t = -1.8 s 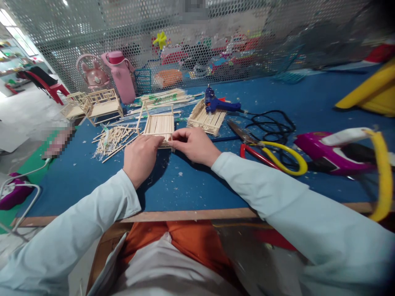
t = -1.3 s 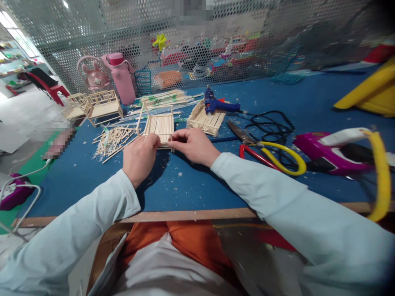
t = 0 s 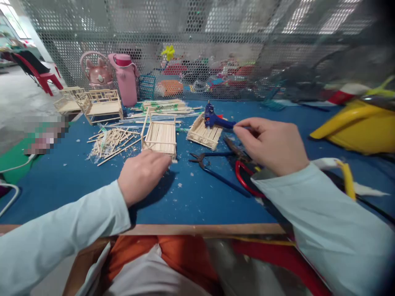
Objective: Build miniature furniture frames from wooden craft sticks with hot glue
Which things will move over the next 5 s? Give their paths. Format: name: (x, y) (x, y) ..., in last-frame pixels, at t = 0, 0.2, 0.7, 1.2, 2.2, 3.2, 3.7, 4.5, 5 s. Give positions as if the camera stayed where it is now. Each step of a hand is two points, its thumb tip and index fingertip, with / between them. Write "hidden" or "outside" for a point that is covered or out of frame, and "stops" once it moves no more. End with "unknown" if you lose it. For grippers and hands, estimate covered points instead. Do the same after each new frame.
clear and green plastic wrapper: (102, 132) (102, 132) (102, 132) (102, 132) (102, 132) (102, 132) (112, 126) (99, 120) (102, 124)
blue hot glue gun: (215, 119) (215, 119) (211, 118) (213, 118) (205, 122) stops
left hand: (167, 164)/(166, 166) (167, 183)/(167, 187) (156, 171)/(160, 166) (151, 150)/(150, 154) (151, 168)/(147, 171) (112, 142)/(109, 145) (110, 146)/(115, 149) (113, 144)/(112, 149) (99, 141)/(100, 140)
right hand: (237, 130)/(231, 130) (232, 128)/(225, 113) (215, 128)/(215, 120) (214, 125)/(217, 116) (206, 129)/(206, 116) (194, 151)/(187, 144) (197, 158)/(185, 148) (195, 158)/(182, 148) (195, 159)/(182, 151)

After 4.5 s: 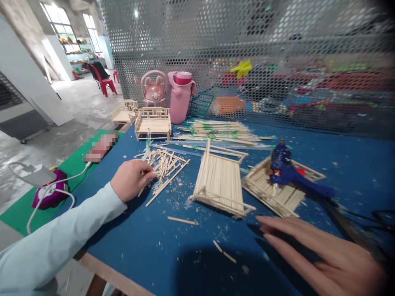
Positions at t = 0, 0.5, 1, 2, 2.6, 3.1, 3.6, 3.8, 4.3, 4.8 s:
blue-handled cutting pliers: (285, 239) (285, 239) (285, 239) (285, 239) (285, 239) (321, 246) hidden outside hidden outside
clear and green plastic wrapper: (148, 148) (150, 151) (160, 155) (136, 188) stops
thin wooden stick: hidden hidden hidden hidden (186, 254) (204, 258) (209, 264) (201, 263) (201, 263) (216, 253)
left hand: (156, 173)/(152, 176) (141, 163)/(141, 160) (147, 158)/(149, 161) (154, 160)/(156, 161) (179, 256)/(177, 252) (197, 260)/(198, 259) (207, 268)/(209, 249) outside outside (206, 250)/(206, 258)
right hand: (274, 238)/(256, 220) (271, 237)/(252, 221) (271, 239)/(252, 223) (335, 248)/(322, 227) outside/(369, 293) (343, 282)/(336, 275) unknown

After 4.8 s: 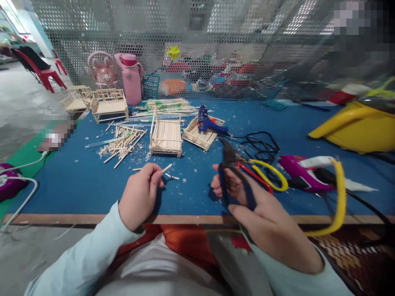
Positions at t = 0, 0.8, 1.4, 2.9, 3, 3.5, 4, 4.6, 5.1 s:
blue-handled cutting pliers: (231, 169) (192, 182) (198, 178) (188, 184) (188, 185) (196, 178) (193, 184) (198, 178) (191, 181)
left hand: (160, 171)/(162, 178) (164, 167)/(168, 177) (125, 138)/(125, 139) (173, 173)/(173, 194) (173, 172)/(174, 193) (161, 170)/(162, 177) (162, 167)/(163, 164) (168, 172)/(168, 179) (176, 180)/(176, 186)
right hand: (226, 201)/(210, 169) (212, 200)/(189, 172) (216, 193)/(194, 170) (201, 195)/(184, 179) (201, 195)/(184, 182) (215, 184)/(198, 173) (215, 192)/(195, 180) (218, 193)/(196, 169) (211, 195)/(187, 175)

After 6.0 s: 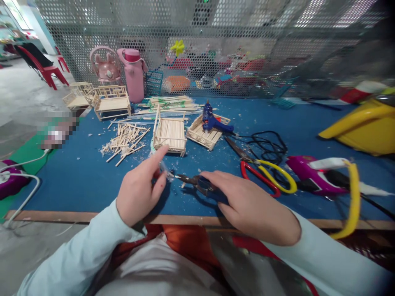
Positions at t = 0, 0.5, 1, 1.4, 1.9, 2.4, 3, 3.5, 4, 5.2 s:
blue-handled cutting pliers: (199, 183) (200, 185) (197, 177) (191, 184) (203, 167) (203, 171) (205, 164) stops
clear and green plastic wrapper: (154, 152) (143, 25) hidden hidden hidden hidden hidden hidden hidden hidden
short wooden stick piece: hidden hidden hidden hidden (179, 178) (179, 178) (179, 178) (179, 178) hidden (177, 144)
left hand: (164, 173)/(168, 164) (134, 87)/(148, 90) (196, 205)/(189, 212) (182, 181)/(182, 198) (172, 179)/(164, 204) (167, 173)/(164, 180) (151, 161)/(152, 162) (170, 163)/(173, 164) (164, 155)/(169, 155) (174, 145)/(171, 148)
right hand: (222, 199)/(198, 175) (223, 201)/(197, 176) (214, 193)/(191, 168) (203, 194)/(185, 176) (205, 176)/(200, 164) (204, 181)/(206, 158) (223, 184)/(225, 180) (199, 175)/(196, 175) (187, 160)/(185, 163) (179, 145)/(176, 146)

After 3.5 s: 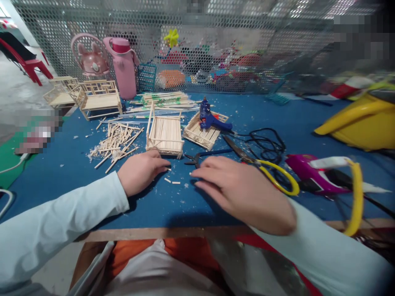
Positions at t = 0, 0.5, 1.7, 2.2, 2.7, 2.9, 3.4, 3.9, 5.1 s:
stick furniture frame with tall post: (165, 135) (165, 135) (165, 135) (165, 135) (165, 135) (165, 135) (168, 136) (171, 135) (173, 138)
short wooden stick piece: (176, 183) hidden (173, 146) (184, 140) (174, 153) (176, 159) (175, 145) (174, 144) (188, 141)
left hand: (166, 168)/(169, 167) (159, 160)/(164, 159) (169, 147)/(166, 150) (170, 150)/(170, 151) (179, 157)/(167, 156) (181, 159)/(167, 156) (162, 148)/(180, 116) (168, 144)/(183, 121) (167, 141)/(182, 127)
right hand: (198, 181)/(194, 180) (184, 164)/(182, 167) (175, 147)/(172, 148) (188, 142)/(187, 141) (179, 157)/(177, 155) (178, 161)/(175, 163) (178, 145)/(174, 145) (176, 145)/(173, 146) (193, 140)/(193, 140)

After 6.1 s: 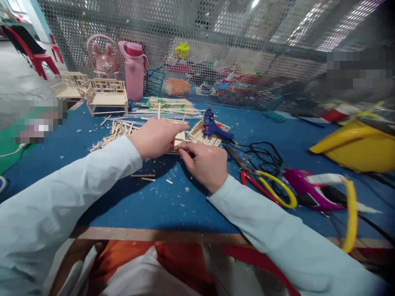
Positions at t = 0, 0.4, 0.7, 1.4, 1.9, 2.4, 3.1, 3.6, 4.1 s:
stick furniture frame with tall post: (177, 138) (178, 138) (178, 137) (177, 138) (178, 138) (175, 138) (177, 134) (168, 123) (177, 133)
short wooden stick piece: (180, 147) (179, 146) (180, 146) (179, 147) (180, 148) (177, 147) (180, 146) (145, 155) (183, 145)
left hand: (173, 142)/(187, 129) (172, 141)/(187, 129) (172, 142)/(187, 130) (170, 141)/(187, 128) (172, 142)/(187, 128) (173, 144)/(184, 130) (173, 142)/(186, 129) (179, 140)/(184, 138) (172, 141)/(187, 130)
right hand: (181, 149)/(180, 150) (181, 149)/(180, 150) (181, 149)/(180, 149) (180, 149)/(183, 152) (180, 149)/(182, 151) (179, 150)/(180, 152) (181, 148)/(180, 149) (151, 157)/(148, 168) (184, 149)/(182, 149)

